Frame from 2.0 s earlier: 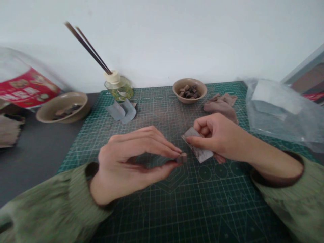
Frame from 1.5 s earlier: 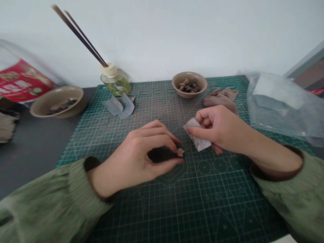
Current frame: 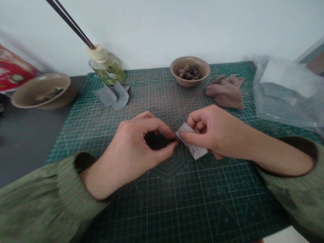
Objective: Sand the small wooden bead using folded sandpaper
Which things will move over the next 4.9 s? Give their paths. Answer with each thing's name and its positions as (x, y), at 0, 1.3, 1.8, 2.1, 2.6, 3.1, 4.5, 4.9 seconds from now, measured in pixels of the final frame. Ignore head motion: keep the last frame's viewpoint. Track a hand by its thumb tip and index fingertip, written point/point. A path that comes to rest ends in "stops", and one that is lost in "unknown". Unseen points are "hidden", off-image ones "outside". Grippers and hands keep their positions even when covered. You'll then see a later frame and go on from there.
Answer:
small dark wooden bead: (176, 140) (177, 138) (176, 137) (175, 138) (175, 138) (176, 138) (183, 148) (183, 150)
folded light grey sandpaper: (192, 141) (190, 141) (189, 140) (189, 142) (191, 142) (191, 143) (200, 133) (199, 134)
left hand: (173, 142)/(174, 139) (173, 141)/(173, 140) (172, 140)/(172, 140) (173, 141)/(173, 140) (172, 141)/(173, 139) (171, 141)/(173, 140) (179, 150)/(181, 150) (179, 154)/(182, 155)
right hand: (182, 140)/(197, 141) (181, 138)/(194, 144) (183, 139)/(194, 143) (183, 139)/(193, 142) (183, 139)/(194, 141) (183, 139)/(193, 142) (186, 133)/(203, 133) (185, 137)/(201, 133)

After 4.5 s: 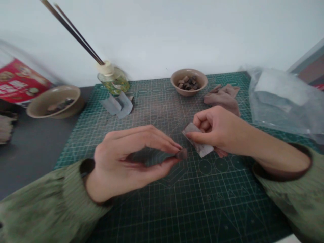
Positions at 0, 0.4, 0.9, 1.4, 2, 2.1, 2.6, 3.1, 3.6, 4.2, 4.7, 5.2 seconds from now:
small dark wooden bead: (182, 155) (182, 157) (180, 155) (179, 152) (178, 152) (178, 152) (180, 152) (178, 149) (179, 148) (177, 148) (169, 128) (177, 146)
folded light grey sandpaper: (198, 140) (198, 141) (197, 136) (198, 136) (196, 152) (195, 152) (194, 152) (190, 151) (192, 150) (194, 151) (196, 134) (192, 148)
left hand: (179, 156)/(180, 157) (179, 160)/(181, 162) (181, 159)/(183, 154) (179, 154)/(186, 151) (175, 156)/(175, 156) (176, 156)/(176, 156) (178, 156)/(175, 155) (177, 154)/(174, 159) (178, 154)/(176, 157) (173, 152)/(176, 149) (170, 131)/(168, 126) (176, 149)/(174, 146)
right hand: (185, 140)/(201, 140) (185, 143)/(200, 140) (189, 137)/(204, 134) (186, 137)/(202, 138) (187, 151)/(200, 150) (186, 151)/(199, 151) (185, 153)/(197, 151) (184, 151)/(197, 153) (184, 150)/(196, 152) (185, 150)/(198, 151) (184, 131)/(200, 135) (183, 146)/(197, 148)

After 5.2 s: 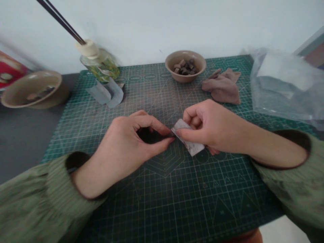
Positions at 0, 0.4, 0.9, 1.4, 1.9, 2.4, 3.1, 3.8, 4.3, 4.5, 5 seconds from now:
small dark wooden bead: (172, 136) (172, 135) (171, 136) (171, 136) (172, 136) (172, 136) (172, 137) (178, 144) (179, 148) (177, 141) (174, 145)
folded light grey sandpaper: (188, 137) (187, 137) (186, 138) (184, 137) (184, 137) (184, 136) (186, 137) (192, 132) (191, 134) (192, 132) (192, 127)
left hand: (171, 139)/(169, 136) (171, 139)/(169, 136) (170, 139)/(171, 137) (168, 139)/(169, 138) (170, 140)/(171, 140) (170, 140)/(171, 141) (170, 143)/(171, 142) (172, 147)/(175, 148) (175, 148)/(177, 152) (172, 142)/(177, 144) (174, 146)/(180, 145)
right hand: (179, 136)/(193, 137) (179, 136)/(192, 137) (179, 136)/(191, 139) (180, 136)/(190, 138) (179, 136)/(191, 138) (179, 135)/(191, 136) (179, 136)/(191, 137) (180, 131)/(196, 129) (179, 136)/(195, 129) (182, 131)/(195, 127) (183, 126)/(196, 123)

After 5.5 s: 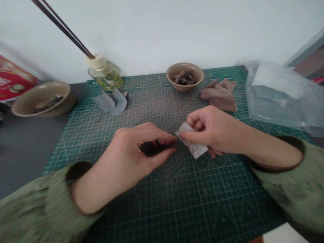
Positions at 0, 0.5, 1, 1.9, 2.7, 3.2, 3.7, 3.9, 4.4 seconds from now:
small dark wooden bead: (173, 144) (173, 147) (173, 147) (173, 146) (172, 147) (173, 147) (175, 147) (175, 145) (178, 161)
folded light grey sandpaper: (192, 140) (189, 146) (188, 149) (186, 148) (187, 151) (189, 152) (199, 161) (197, 132) (194, 136)
left hand: (173, 148)/(177, 146) (170, 149)/(170, 147) (173, 149)/(168, 152) (170, 151)/(170, 150) (169, 150)/(170, 150) (170, 149)/(171, 149) (170, 150)/(169, 149) (172, 148)/(172, 146) (178, 161)/(176, 164)
right hand: (181, 142)/(193, 142) (181, 145)/(191, 148) (178, 146)/(188, 149) (180, 147)/(189, 150) (180, 148)/(189, 149) (180, 149)/(189, 148) (186, 157)/(198, 154) (183, 137)/(203, 131) (181, 137)/(199, 132)

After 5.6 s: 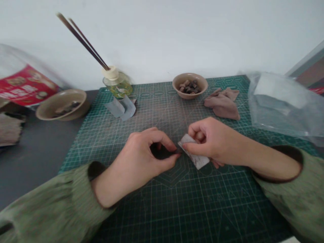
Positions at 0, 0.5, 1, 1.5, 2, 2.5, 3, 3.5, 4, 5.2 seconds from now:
small dark wooden bead: (178, 152) (177, 151) (177, 151) (177, 152) (178, 152) (179, 152) (182, 153) (187, 159) (187, 162) (176, 148)
folded light grey sandpaper: (194, 151) (190, 155) (190, 154) (190, 154) (193, 156) (202, 157) (200, 142) stops
left hand: (175, 155)/(175, 153) (175, 155)/(176, 153) (175, 154)/(175, 154) (174, 154)/(175, 154) (175, 155)/(176, 153) (176, 154)/(175, 153) (180, 155)/(180, 156) (185, 161)/(183, 161) (186, 163)/(183, 162) (175, 152)/(179, 144)
right hand: (184, 149)/(196, 150) (185, 153)/(192, 153) (185, 153)/(192, 153) (184, 152)/(193, 153) (186, 153)/(194, 154) (191, 156)/(201, 155) (189, 142)/(204, 141) (190, 142)/(202, 141) (190, 142)/(201, 142) (191, 142)/(205, 140)

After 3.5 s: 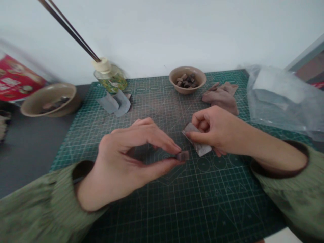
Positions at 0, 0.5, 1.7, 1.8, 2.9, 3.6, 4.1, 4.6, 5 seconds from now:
small dark wooden bead: (183, 156) (184, 159) (173, 144) (172, 144) (176, 147) (177, 153) (174, 145) (175, 149) (174, 144)
left hand: (181, 158)/(179, 158) (183, 160)/(179, 159) (172, 149)/(176, 140) (172, 149)/(176, 136) (181, 157)/(176, 145) (180, 158)/(179, 155) (176, 148)/(184, 146) (176, 152)/(182, 147) (176, 149)/(174, 145)

